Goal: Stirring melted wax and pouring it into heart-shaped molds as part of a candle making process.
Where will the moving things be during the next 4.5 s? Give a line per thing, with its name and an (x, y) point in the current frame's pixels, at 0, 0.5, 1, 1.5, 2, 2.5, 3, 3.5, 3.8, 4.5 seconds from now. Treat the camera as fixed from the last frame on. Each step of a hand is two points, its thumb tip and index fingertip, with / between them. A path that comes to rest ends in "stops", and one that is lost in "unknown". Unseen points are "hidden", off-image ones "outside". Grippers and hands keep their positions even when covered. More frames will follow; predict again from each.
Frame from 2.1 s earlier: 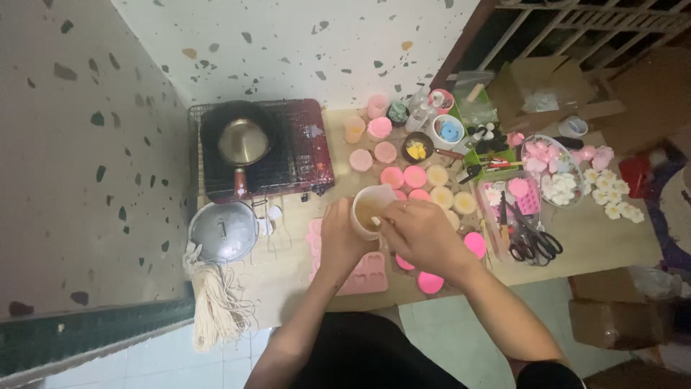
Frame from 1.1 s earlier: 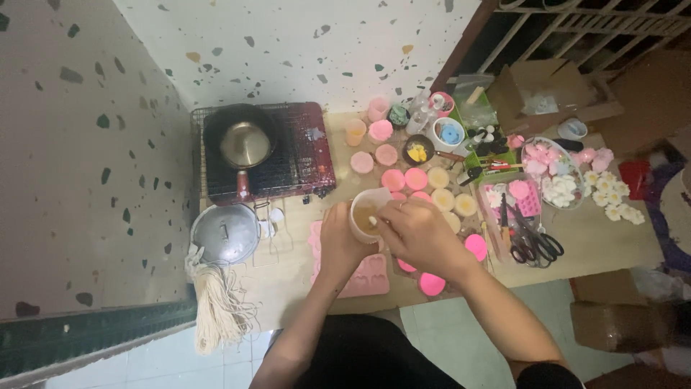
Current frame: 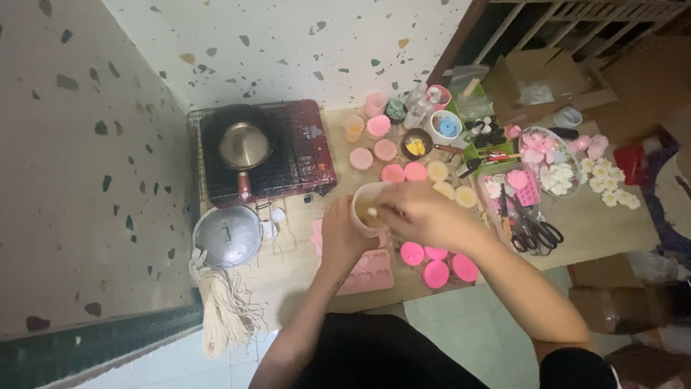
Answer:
right hand: (380, 215)/(371, 204) (385, 220)/(381, 214) (382, 214)/(374, 209) (378, 213)/(371, 207) (380, 210)/(372, 202) (382, 210)/(375, 206) (382, 212)/(372, 206) (376, 207)/(366, 200) (374, 205)/(363, 194) (378, 207)/(370, 202)

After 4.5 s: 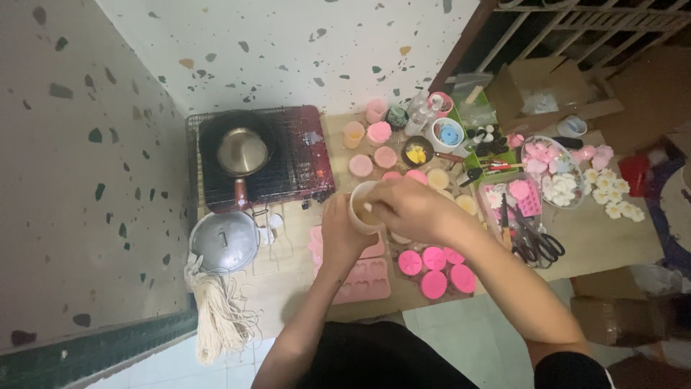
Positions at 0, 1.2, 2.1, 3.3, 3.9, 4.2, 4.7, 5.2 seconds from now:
translucent plastic measuring cup: (368, 207) (369, 205) (380, 211) (383, 213) (382, 213) (382, 213) (381, 212) (367, 204)
long metal spoon: (369, 205) (391, 202) (397, 222) (395, 221) (391, 216) (390, 214) (392, 212) (407, 217)
left hand: (377, 230)/(356, 198) (372, 233)/(354, 197) (384, 239)/(369, 202) (386, 239)/(372, 198) (386, 240)/(374, 201) (388, 237)/(372, 199) (385, 240)/(370, 197) (372, 231)/(357, 195)
right hand: (377, 209)/(369, 204) (427, 228)/(415, 211) (397, 239)/(388, 227) (398, 238)/(397, 226) (394, 226)/(383, 209) (393, 224)/(389, 213) (395, 218)/(392, 208) (441, 257)/(439, 245)

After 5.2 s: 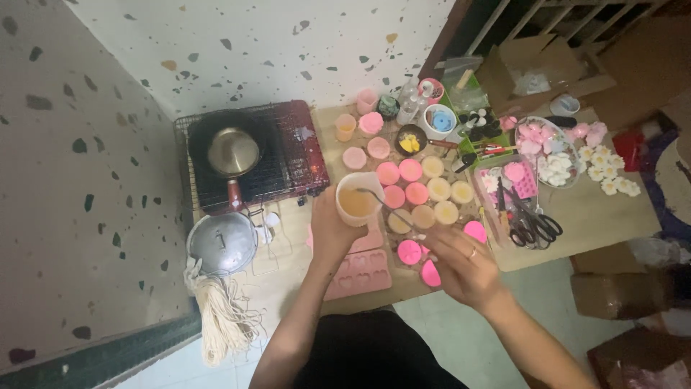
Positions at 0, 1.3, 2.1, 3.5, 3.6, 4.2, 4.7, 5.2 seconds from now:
translucent plastic measuring cup: (358, 199) (254, 240) (344, 196) (421, 265) (414, 271) (389, 284) (385, 282) (382, 281)
long metal spoon: (393, 212) (237, 164) (240, 154) (240, 154) (240, 154) hidden hidden hidden
left hand: (365, 226)/(348, 190) (275, 256)/(240, 233) (351, 211)/(324, 196) (278, 258)/(279, 261) (276, 262)/(277, 265) stops
right hand: (432, 249)/(430, 238) (267, 177)/(260, 157) (353, 219)/(355, 206) (442, 266)/(440, 262) (435, 271)/(434, 267) (406, 279)/(406, 276) (401, 277)/(400, 275) (397, 274)/(397, 269)

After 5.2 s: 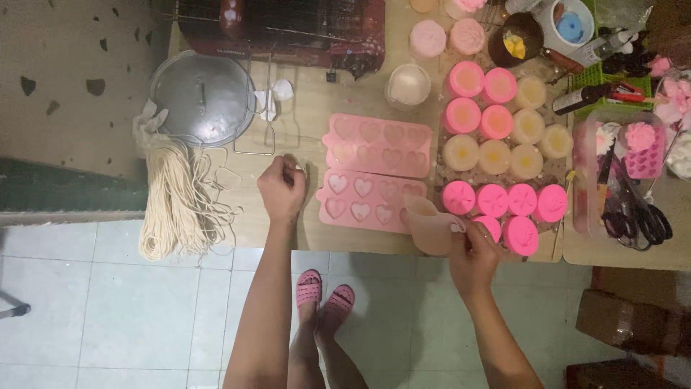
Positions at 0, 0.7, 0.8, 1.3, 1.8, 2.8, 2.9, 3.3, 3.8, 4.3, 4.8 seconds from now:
translucent plastic measuring cup: (431, 227) (431, 234) (429, 240) (428, 249) (428, 251) (401, 245) (400, 246) (401, 246) (413, 229) (408, 220) (409, 220)
right hand: (456, 224)/(456, 218) (457, 237)/(454, 233) (455, 239)/(454, 239) (451, 249)/(451, 242) (450, 251)/(450, 244) (423, 242)/(423, 235) (422, 242)/(420, 236) (422, 243)/(420, 239) (439, 228)/(439, 223) (433, 213)/(433, 206) (433, 212)/(433, 205)

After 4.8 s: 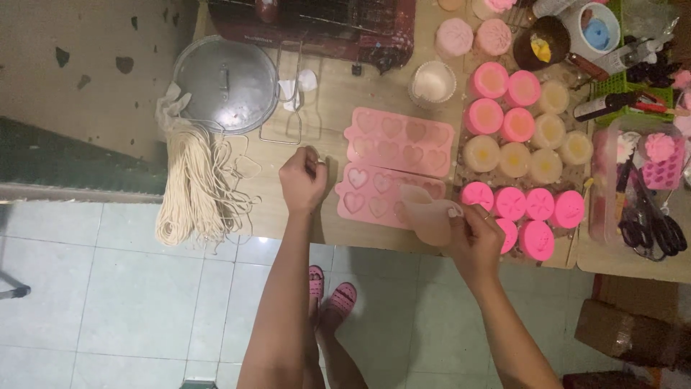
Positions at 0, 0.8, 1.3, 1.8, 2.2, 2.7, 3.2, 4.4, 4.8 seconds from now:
translucent plastic measuring cup: (429, 217) (429, 215) (431, 208) (427, 209) (427, 210) (429, 204) (409, 204) (404, 203) (444, 178)
right hand: (454, 210)/(454, 204) (455, 209)/(455, 202) (458, 203)/(459, 199) (455, 204)/(456, 198) (454, 205)/(455, 198) (458, 200)/(458, 195) (437, 193)/(437, 186) (429, 192)/(430, 185) (482, 178)/(479, 176)

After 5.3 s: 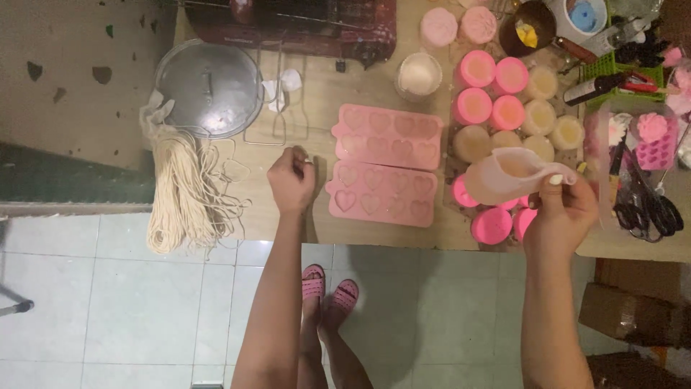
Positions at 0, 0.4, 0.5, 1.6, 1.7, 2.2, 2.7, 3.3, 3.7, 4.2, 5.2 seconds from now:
translucent plastic measuring cup: (505, 176) (498, 168) (494, 158) (437, 30) (433, 41) (423, 59) (436, 42) stops
long metal spoon: hidden hidden hidden outside outside outside outside outside (484, 65) (433, 85) (417, 107)
left hand: (306, 161)/(303, 160) (305, 159)/(302, 160) (304, 159)/(302, 160) (310, 159)/(304, 154) (311, 159)/(304, 151) (310, 158)/(301, 145) (313, 160)/(304, 156) (309, 163)/(305, 158) (302, 163)/(300, 160) stops
right hand: (554, 175)/(550, 171) (542, 164)/(538, 159) (538, 157)/(535, 151) (463, 41)/(456, 35) (457, 57)/(453, 54) (439, 80)/(437, 77) outside outside (542, 60)/(526, 65) (462, 82)/(455, 84) (470, 94)/(454, 106)

